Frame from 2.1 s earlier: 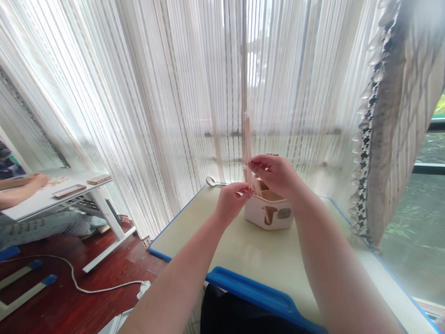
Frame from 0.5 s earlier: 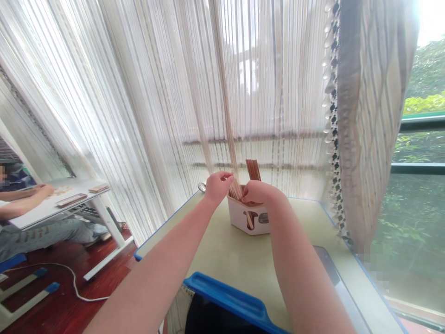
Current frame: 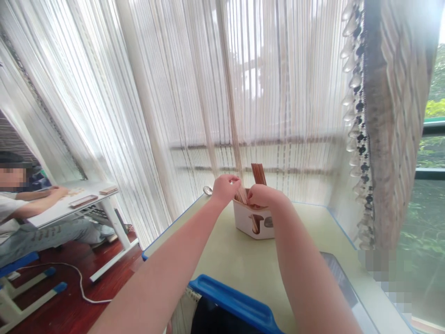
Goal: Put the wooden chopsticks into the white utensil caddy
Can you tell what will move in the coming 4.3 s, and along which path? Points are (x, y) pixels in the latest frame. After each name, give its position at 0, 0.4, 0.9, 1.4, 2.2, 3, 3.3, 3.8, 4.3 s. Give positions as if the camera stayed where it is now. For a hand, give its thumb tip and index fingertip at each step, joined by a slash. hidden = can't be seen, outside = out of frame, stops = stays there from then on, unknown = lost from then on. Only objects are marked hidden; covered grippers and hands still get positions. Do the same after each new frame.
left hand: (240, 180)/(240, 181) (242, 187)/(237, 184) (220, 199)/(223, 197) (220, 216)/(219, 210) (218, 232)/(219, 224) (197, 195)/(199, 192) (199, 197)/(201, 192) stops
right hand: (252, 205)/(254, 206) (245, 190)/(250, 196) (252, 196)/(256, 204) (227, 209)/(235, 217) (238, 260)/(240, 248) (211, 206)/(210, 201) (218, 197)/(218, 191) (223, 199)/(222, 198) (222, 197)/(221, 198)

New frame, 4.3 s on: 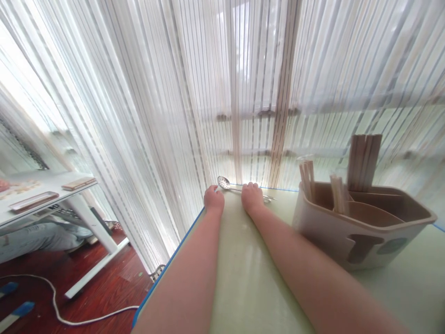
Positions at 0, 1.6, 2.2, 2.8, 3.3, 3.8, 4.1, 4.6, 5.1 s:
slotted metal ladle: (234, 186) (234, 179) (218, 181) (211, 182) (208, 169) (207, 170) (209, 177) (233, 205) (242, 207)
metal ladle with thin handle: hidden hidden (219, 182) (214, 183) (211, 176) (210, 176) (212, 181) (233, 208) (239, 211)
left hand: (217, 192)/(217, 187) (230, 183)/(229, 184) (212, 179)/(214, 180) (209, 180)/(209, 180) (210, 168)/(210, 167) (210, 169)/(210, 169) (208, 179)/(210, 177) (233, 201)/(228, 197) (238, 201)/(232, 202)
right hand: (248, 191)/(244, 190) (248, 183)/(246, 184) (239, 185)/(237, 183) (238, 186)/(238, 188) (228, 194)/(227, 197) (228, 189)/(230, 197) (231, 191)/(232, 197) (249, 216)/(249, 222) (258, 217)/(255, 223)

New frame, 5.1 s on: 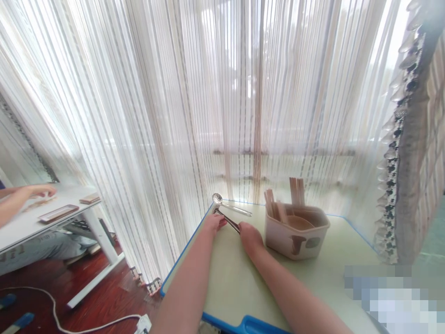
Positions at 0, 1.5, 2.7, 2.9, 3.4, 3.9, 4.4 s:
slotted metal ladle: (228, 219) (244, 200) (331, 191) (331, 204) (338, 214) (339, 217) (344, 218)
metal ladle with thin handle: (228, 222) (239, 224) stops
left hand: (228, 215)/(223, 215) (246, 191)/(249, 197) (337, 196)/(335, 198) (337, 209)/(334, 209) (340, 219)/(339, 219) (340, 223)/(342, 223) (245, 211)/(246, 202)
right hand: (240, 226)/(239, 230) (257, 234)/(253, 231) (359, 219)/(346, 207) (368, 216)/(353, 213) (354, 232)/(343, 235) (350, 230)/(342, 228) (280, 268)/(276, 260)

